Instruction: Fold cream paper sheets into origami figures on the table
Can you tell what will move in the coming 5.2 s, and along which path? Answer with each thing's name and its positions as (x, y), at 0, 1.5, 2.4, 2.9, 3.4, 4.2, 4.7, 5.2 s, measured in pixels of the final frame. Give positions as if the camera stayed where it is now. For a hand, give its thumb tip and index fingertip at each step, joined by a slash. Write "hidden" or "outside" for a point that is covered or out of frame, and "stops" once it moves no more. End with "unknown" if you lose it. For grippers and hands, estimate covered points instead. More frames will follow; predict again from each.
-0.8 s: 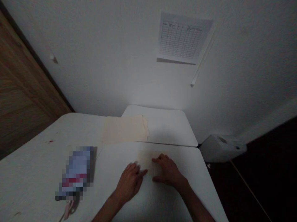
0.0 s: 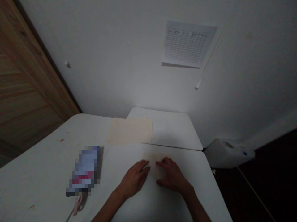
folded cream paper sheet: (155, 165) (158, 166) stops
left hand: (146, 176)/(152, 169) (151, 173)/(153, 169) (155, 176)/(158, 167) (149, 169)/(152, 160) (151, 166)/(151, 162) (153, 170)/(157, 168) (156, 177)/(158, 167) (157, 181)/(159, 166)
right hand: (160, 183)/(156, 163) (161, 191)/(155, 183) (163, 191)/(158, 188) (163, 192)/(159, 188) (163, 191)/(159, 189) (163, 191)/(159, 189) (163, 191)/(159, 188) (165, 191)/(161, 190)

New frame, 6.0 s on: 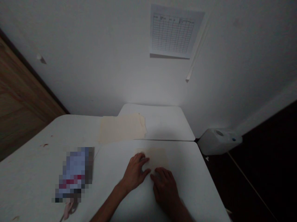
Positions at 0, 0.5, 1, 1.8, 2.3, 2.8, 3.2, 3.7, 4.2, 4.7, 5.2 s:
left hand: (148, 169)/(150, 160) (138, 157)/(138, 151) (132, 154)/(134, 150) (134, 169)/(139, 163) (134, 165)/(138, 158) (150, 174)/(152, 163) (152, 176)/(151, 163) (150, 172)/(152, 166) (156, 179)/(154, 175) (154, 177)/(155, 179) (146, 174)/(149, 172)
right hand: (155, 184)/(150, 176) (154, 184)/(149, 176) (155, 184)/(149, 176) (153, 184)/(149, 176) (157, 184)/(150, 177) (163, 176)/(158, 170) (168, 165)/(170, 157) (167, 167)/(168, 159) (167, 166)/(164, 165) (165, 172)/(162, 173) (162, 168)/(160, 165)

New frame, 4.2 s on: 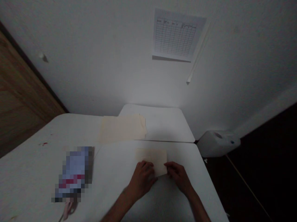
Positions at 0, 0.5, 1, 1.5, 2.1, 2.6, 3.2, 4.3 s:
folded cream paper sheet: (155, 160) (153, 160) (151, 162) (149, 163) stops
left hand: (156, 179)/(155, 176) (154, 177)/(155, 180) (146, 175)/(149, 172) (148, 176)/(150, 175) (145, 182)/(148, 184) (144, 186)/(151, 183) (141, 188)/(148, 186) (149, 178)/(152, 172)
right hand: (168, 167)/(164, 166) (166, 173)/(162, 173) (162, 168)/(160, 166) (158, 167)/(156, 163) (154, 164)/(152, 158) (153, 163)/(152, 158) (154, 163)/(152, 156) (154, 162)/(152, 154)

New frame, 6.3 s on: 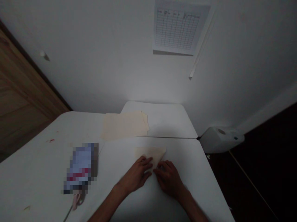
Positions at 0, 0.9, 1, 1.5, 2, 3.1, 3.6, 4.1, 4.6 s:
left hand: (151, 174)/(155, 168) (150, 174)/(155, 169) (151, 174)/(155, 169) (151, 173)/(155, 168) (151, 173)/(155, 168) (151, 173)/(155, 167) (151, 172)/(154, 168) (151, 173)/(154, 167) (148, 162)/(151, 164)
right hand: (158, 175)/(153, 172) (159, 175)/(154, 169) (159, 174)/(155, 167) (164, 165)/(161, 160) (166, 161)/(164, 156) (156, 169)/(154, 157) (163, 165)/(162, 154) (167, 162)/(166, 153) (157, 158)/(155, 147)

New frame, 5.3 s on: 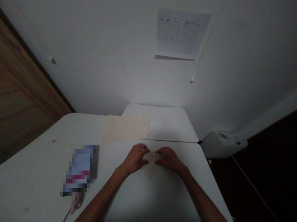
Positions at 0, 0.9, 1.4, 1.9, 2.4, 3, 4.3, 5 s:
left hand: (148, 162)/(151, 152) (148, 162)/(150, 161) (147, 162)/(149, 161) (145, 165)/(153, 163) (145, 165)/(152, 162) (146, 165)/(152, 163) (142, 167)/(151, 162) (139, 166)/(142, 161)
right hand: (156, 163)/(155, 153) (157, 161)/(153, 159) (158, 163)/(153, 160) (159, 164)/(151, 158) (163, 165)/(156, 158) (173, 166)/(166, 158) (159, 166)/(153, 159) (159, 167)/(154, 158)

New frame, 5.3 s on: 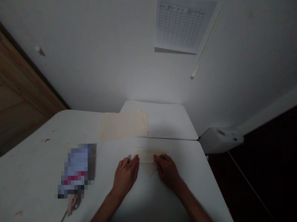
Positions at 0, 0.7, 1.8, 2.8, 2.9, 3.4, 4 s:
left hand: (138, 165)/(140, 159) (137, 167)/(139, 158) (145, 173)/(142, 157) (139, 156)/(142, 144) (139, 157)/(142, 144) (141, 159)/(139, 157) (140, 154)/(138, 156)
right hand: (159, 164)/(153, 156) (159, 164)/(154, 156) (163, 167)/(155, 157) (159, 157)/(157, 146) (159, 157)/(157, 145) (160, 159)/(160, 154) (162, 156)/(162, 152)

